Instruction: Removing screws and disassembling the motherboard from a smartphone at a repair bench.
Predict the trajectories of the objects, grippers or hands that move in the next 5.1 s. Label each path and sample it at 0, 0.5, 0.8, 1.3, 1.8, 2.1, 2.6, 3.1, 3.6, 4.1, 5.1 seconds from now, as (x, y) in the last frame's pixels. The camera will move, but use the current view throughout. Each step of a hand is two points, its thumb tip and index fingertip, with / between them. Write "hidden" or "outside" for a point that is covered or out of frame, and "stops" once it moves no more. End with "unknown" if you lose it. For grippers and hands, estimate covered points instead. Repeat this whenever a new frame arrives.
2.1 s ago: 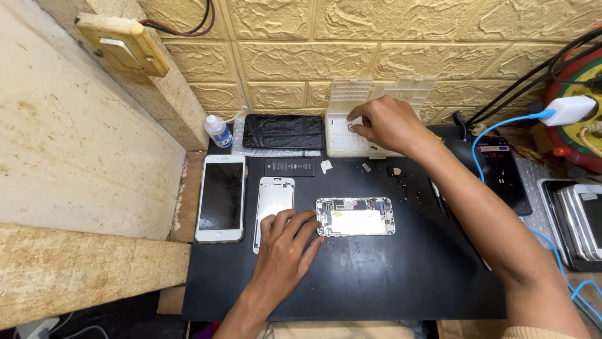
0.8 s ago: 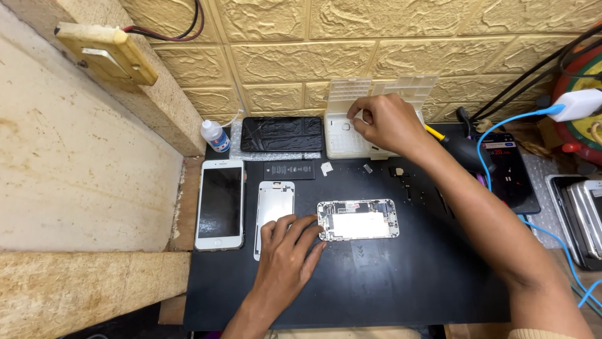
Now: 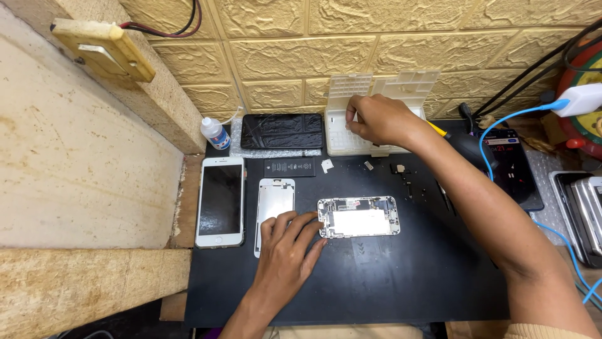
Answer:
SIM ejector pin: (350, 122) (350, 122) (350, 122) (350, 122) (351, 126) (362, 131) (364, 179) (367, 195) (362, 201) (360, 201) (375, 148)
left hand: (323, 240)/(323, 225) (323, 240)/(323, 225) (324, 240)/(322, 226) (324, 240)/(322, 226) (323, 240)/(323, 226) (327, 238)/(322, 212) (329, 238)/(327, 198) (331, 239)/(339, 203) (333, 239)/(340, 206) (333, 237)/(340, 204) (332, 239)/(338, 200)
right hand: (350, 126)/(353, 122) (351, 126)/(354, 122) (352, 125)/(354, 124) (356, 122)/(351, 118) (356, 128)/(357, 121) (375, 135)/(370, 132) (368, 179)/(362, 170) (369, 195)/(368, 185) (365, 201)/(364, 193) (363, 203)/(362, 197) (379, 147)/(382, 137)

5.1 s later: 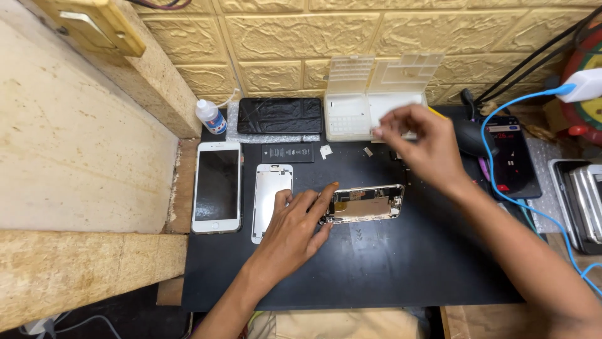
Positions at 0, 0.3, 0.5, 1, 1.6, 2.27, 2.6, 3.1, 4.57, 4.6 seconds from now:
SIM ejector pin: (374, 132) (348, 104) (356, 103) (348, 105) stops
SIM card tray: hidden hidden hidden hidden (351, 190) (380, 159) (358, 158) (323, 153) stops
left hand: (330, 224)/(336, 185) (329, 225)/(333, 183) (328, 225)/(331, 182) (329, 224)/(332, 181) (329, 231)/(330, 187) (335, 238)/(333, 187) (337, 239)/(333, 188) (333, 239)/(330, 191) (331, 217)/(325, 181) (331, 217)/(324, 182)
right hand: (378, 131)/(382, 120) (354, 103)/(349, 98) (359, 101)/(354, 96) (357, 186)/(357, 188) (351, 182)/(360, 187) (386, 157)/(390, 158) (364, 155)/(367, 154) (330, 147)/(330, 148) (382, 219)/(378, 176) (382, 219)/(379, 176)

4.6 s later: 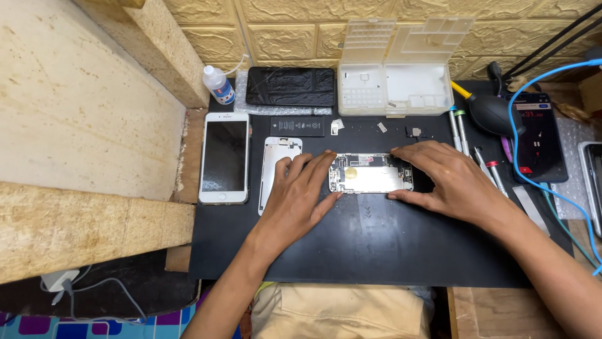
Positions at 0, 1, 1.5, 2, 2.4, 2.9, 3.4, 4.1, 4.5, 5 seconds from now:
left hand: (340, 194)/(335, 156) (335, 211)/(329, 188) (333, 210)/(327, 190) (331, 210)/(326, 190) (331, 209)/(326, 189) (331, 209)/(326, 189) (331, 210)/(326, 189) (333, 209)/(327, 190) (336, 213)/(332, 189) (341, 195)/(338, 176)
right hand: (393, 197)/(393, 153) (346, 170)/(344, 163) (337, 165)/(341, 162) stops

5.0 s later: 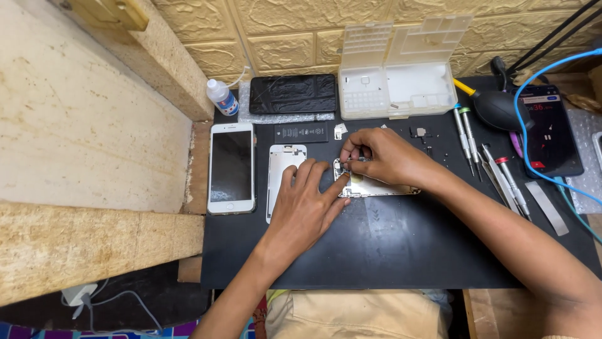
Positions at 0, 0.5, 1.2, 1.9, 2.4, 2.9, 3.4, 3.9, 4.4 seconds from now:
red-capped screwdriver: (514, 186) (514, 186) (514, 186) (514, 186) (514, 186) (514, 186) (514, 186) (514, 186) (509, 170)
left hand: (349, 199)/(345, 180) (351, 200)/(347, 175) (349, 200)/(344, 175) (345, 196)/(344, 175) (341, 191)/(341, 177) (338, 190)/(341, 169) stops
right hand: (348, 168)/(347, 163) (349, 167)/(346, 162) (350, 164)/(346, 160) (348, 164)/(346, 162) (353, 158)/(349, 155) (488, 126)/(490, 125) (501, 158)/(497, 153) (526, 159)/(521, 158) (499, 183)/(511, 181)

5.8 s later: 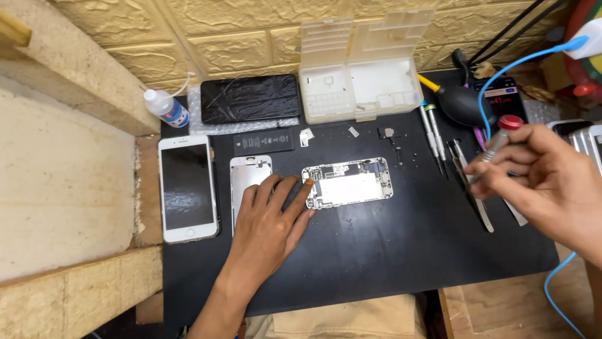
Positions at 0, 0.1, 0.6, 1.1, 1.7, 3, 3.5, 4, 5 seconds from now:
red-capped screwdriver: (489, 153) (467, 144) (366, 140) (366, 144) (359, 146) (402, 121) (412, 112) (408, 114) (353, 141)
right hand: (484, 169)/(498, 154) (452, 169)/(466, 144) (357, 150)/(387, 105) (356, 155)/(387, 123) (349, 159)/(379, 126) (386, 128)/(432, 93) (400, 113)/(445, 80) (393, 117)/(436, 83) (346, 152)/(371, 123)

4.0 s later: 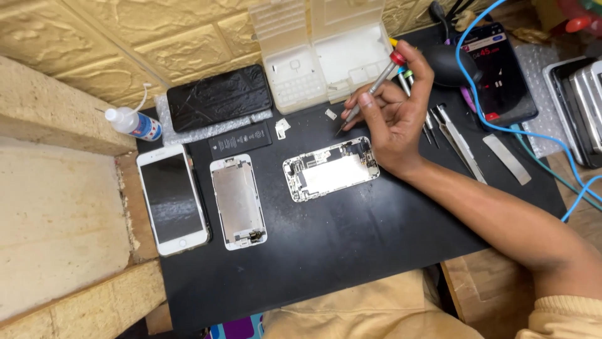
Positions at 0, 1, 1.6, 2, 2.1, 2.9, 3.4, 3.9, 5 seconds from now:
red-capped screwdriver: (373, 90) (323, 130) (328, 128) (416, 77) (447, 89) hidden hidden (439, 145) (439, 145)
green-capped screwdriver: (421, 105) (421, 105) (421, 105) (421, 105) (421, 105) (421, 105) (414, 97) (339, 117) (285, 160)
left hand: outside/(241, 309) (313, 207)/(287, 162) (313, 211)/(287, 169) (314, 215)/(292, 171) (314, 215)/(292, 171) (312, 217)/(292, 170) (312, 217)/(290, 171) (307, 219)/(286, 174) (305, 215)/(283, 166)
right hand: (361, 95)/(400, 49) (317, 140)/(332, 108) (322, 136)/(338, 103) (417, 90)/(418, 49) (448, 106)/(441, 82) (412, 106)/(435, 104) (409, 95)/(427, 97) (343, 130)/(343, 115) (298, 169)/(294, 138)

